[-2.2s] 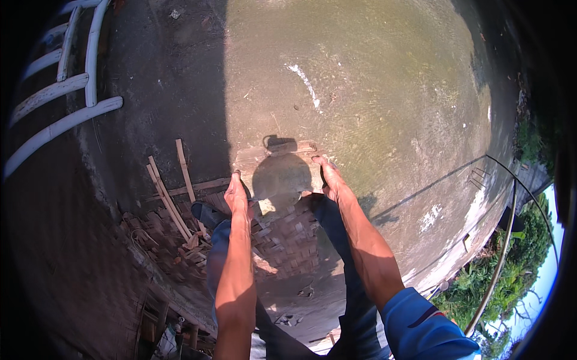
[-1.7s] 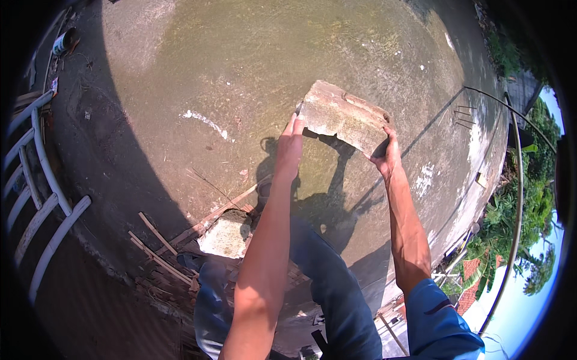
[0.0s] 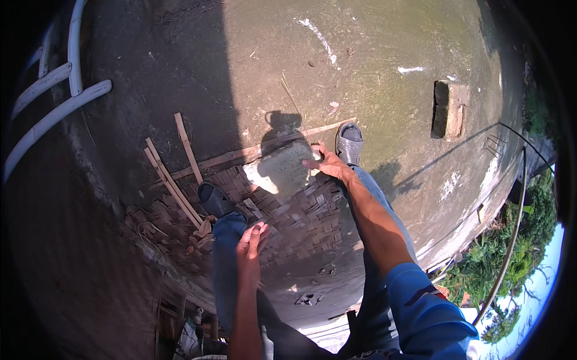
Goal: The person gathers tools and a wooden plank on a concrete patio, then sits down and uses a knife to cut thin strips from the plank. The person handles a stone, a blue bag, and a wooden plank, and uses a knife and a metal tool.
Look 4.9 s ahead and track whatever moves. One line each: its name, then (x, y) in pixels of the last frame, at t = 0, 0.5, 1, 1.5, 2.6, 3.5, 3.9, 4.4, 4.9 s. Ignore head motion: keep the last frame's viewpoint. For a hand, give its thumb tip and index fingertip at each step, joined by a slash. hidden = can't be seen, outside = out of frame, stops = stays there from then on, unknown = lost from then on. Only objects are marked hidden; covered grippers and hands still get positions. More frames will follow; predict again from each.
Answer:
pale flat stone slab: (283, 169) (275, 175) (269, 186) (273, 179) (409, 120) (409, 120) (409, 114) (407, 142) (416, 110)
left hand: (256, 229)/(264, 223) (245, 234)/(256, 225) (257, 242)/(267, 236) (265, 237)/(274, 233) (278, 227)/(280, 226) (246, 188)/(239, 188) (285, 218)/(284, 216) (269, 222)/(269, 222) (287, 206)/(286, 206)
right hand: (307, 159)/(319, 149) (297, 173)/(319, 142) (297, 214)/(301, 183) (295, 199)/(302, 164) (413, 168)/(409, 171) (430, 137)/(422, 152) (411, 111)/(424, 106) (399, 157)/(424, 150) (432, 126)/(434, 139)

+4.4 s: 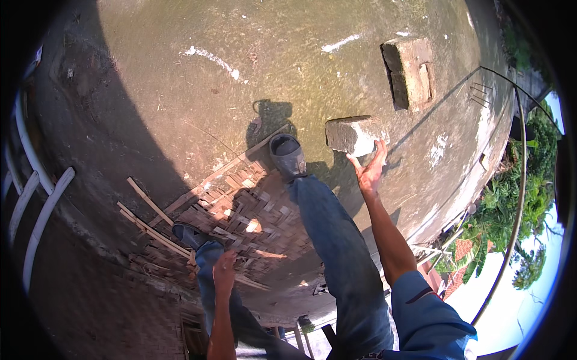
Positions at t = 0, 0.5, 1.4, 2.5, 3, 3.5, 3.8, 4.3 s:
pale flat stone slab: (352, 136) (360, 90) (308, 127) (168, 294) (166, 318) (192, 320) (191, 326) (203, 325)
left hand: (230, 255)/(233, 252) (236, 241)/(240, 238) (236, 242)/(243, 236) (168, 298)/(178, 294) (164, 317)/(164, 306) (181, 327)/(182, 318) (188, 326)/(189, 323) (222, 331)/(196, 333)
right hand: (348, 155)/(376, 139) (383, 103)/(394, 116) (307, 136)/(338, 124) (189, 329)/(162, 318) (144, 333)/(135, 312) (181, 319)/(175, 297) (176, 331)/(167, 309) (178, 333)/(191, 305)

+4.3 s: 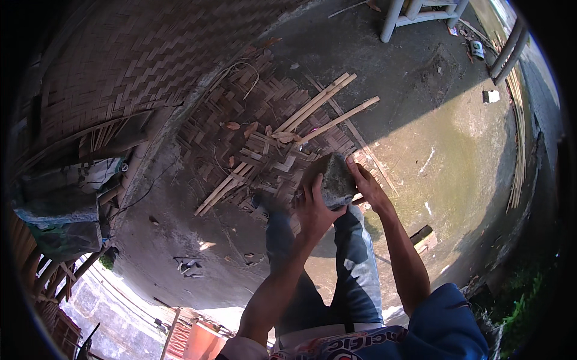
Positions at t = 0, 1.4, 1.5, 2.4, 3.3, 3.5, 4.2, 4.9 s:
pale flat stone slab: (330, 181) (196, 232) (189, 231) (140, 235) (132, 235) (133, 232) (134, 238) (134, 238)
left hand: (343, 205)/(319, 173) (207, 286)/(211, 279) (221, 299)/(229, 292) (163, 287)/(166, 283) (139, 258)/(143, 255) (139, 257)/(143, 254) (134, 271)/(135, 266) (149, 282)/(146, 276)
right hand: (351, 159)/(351, 167) (206, 214)/(222, 195) (198, 213)/(212, 192) (144, 223)/(142, 203) (132, 229)/(132, 214) (134, 225)/(134, 212) (143, 261)/(151, 261) (143, 272)/(144, 269)

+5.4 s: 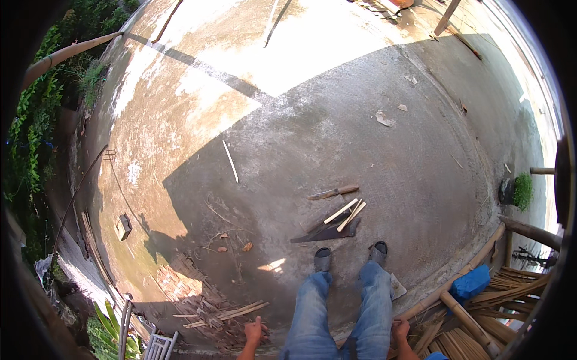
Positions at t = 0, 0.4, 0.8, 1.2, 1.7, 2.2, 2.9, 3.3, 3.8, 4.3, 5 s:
long wooden plank: (169, 18) (169, 18) (169, 18) (169, 18) (169, 18) (169, 18) (169, 18) (169, 18) (173, 13) (176, 14) (154, 13)
left hand: (261, 319)/(265, 328) (289, 267)/(298, 271) (329, 163)/(334, 169) (258, 145)/(267, 149) (182, 61)/(190, 68) (159, 45)/(164, 49) (129, 22)/(135, 23) (151, 22)/(152, 23) (169, 20)/(163, 23) (172, 22)/(166, 23) (147, 11)/(142, 17)
right hand: (395, 320)/(395, 321) (408, 242)/(408, 251) (342, 62)/(342, 68) (284, 48)/(286, 52) (313, 18)/(315, 23) outside outside outside outside outside (160, 11)/(166, 15)

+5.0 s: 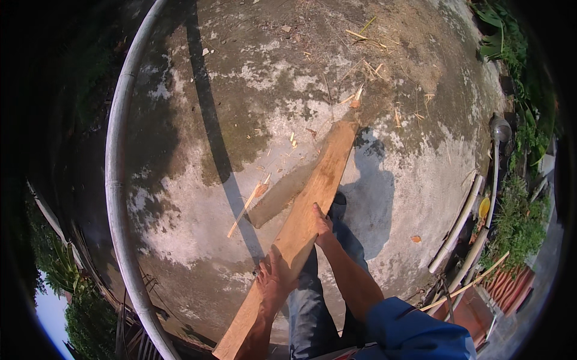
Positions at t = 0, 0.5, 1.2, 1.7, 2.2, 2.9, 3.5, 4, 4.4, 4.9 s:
long wooden plank: (300, 225) (331, 249) (336, 315) outside outside outside outside outside outside outside
left hand: (296, 284)/(268, 250) (293, 300)/(281, 288) outside/(321, 350) outside outside (396, 338)/(399, 333) outside outside outside outside
right hand: (316, 204)/(315, 208) (364, 244)/(345, 234) (381, 312)/(337, 288) outside outside outside outside outside outside outside

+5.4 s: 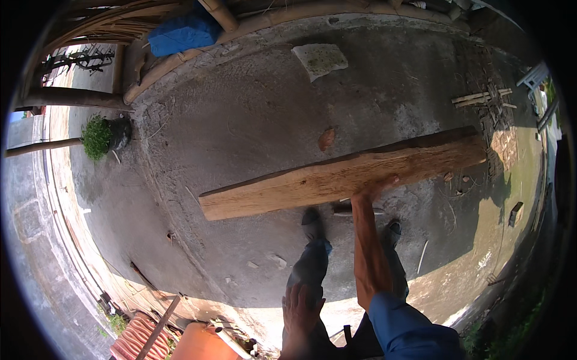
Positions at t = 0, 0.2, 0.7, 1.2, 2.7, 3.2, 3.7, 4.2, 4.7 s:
long wooden plank: (347, 177) (313, 176) (291, 173) (297, 174) (288, 174) stops
left hand: (324, 303)/(308, 285) (313, 298)/(297, 285) (311, 299)/(294, 284) (319, 302)/(301, 285) (479, 215)/(468, 202) (479, 156)/(483, 152) (440, 201)/(441, 200) (450, 152)/(452, 154) (448, 120)/(443, 118)
right hand: (400, 180)/(381, 177) (355, 174)/(339, 174) (317, 166)/(307, 177) (316, 169)/(308, 174) (489, 200)/(468, 198) (481, 161)/(480, 160) (456, 70)/(458, 80) (419, 49)/(422, 51) outside

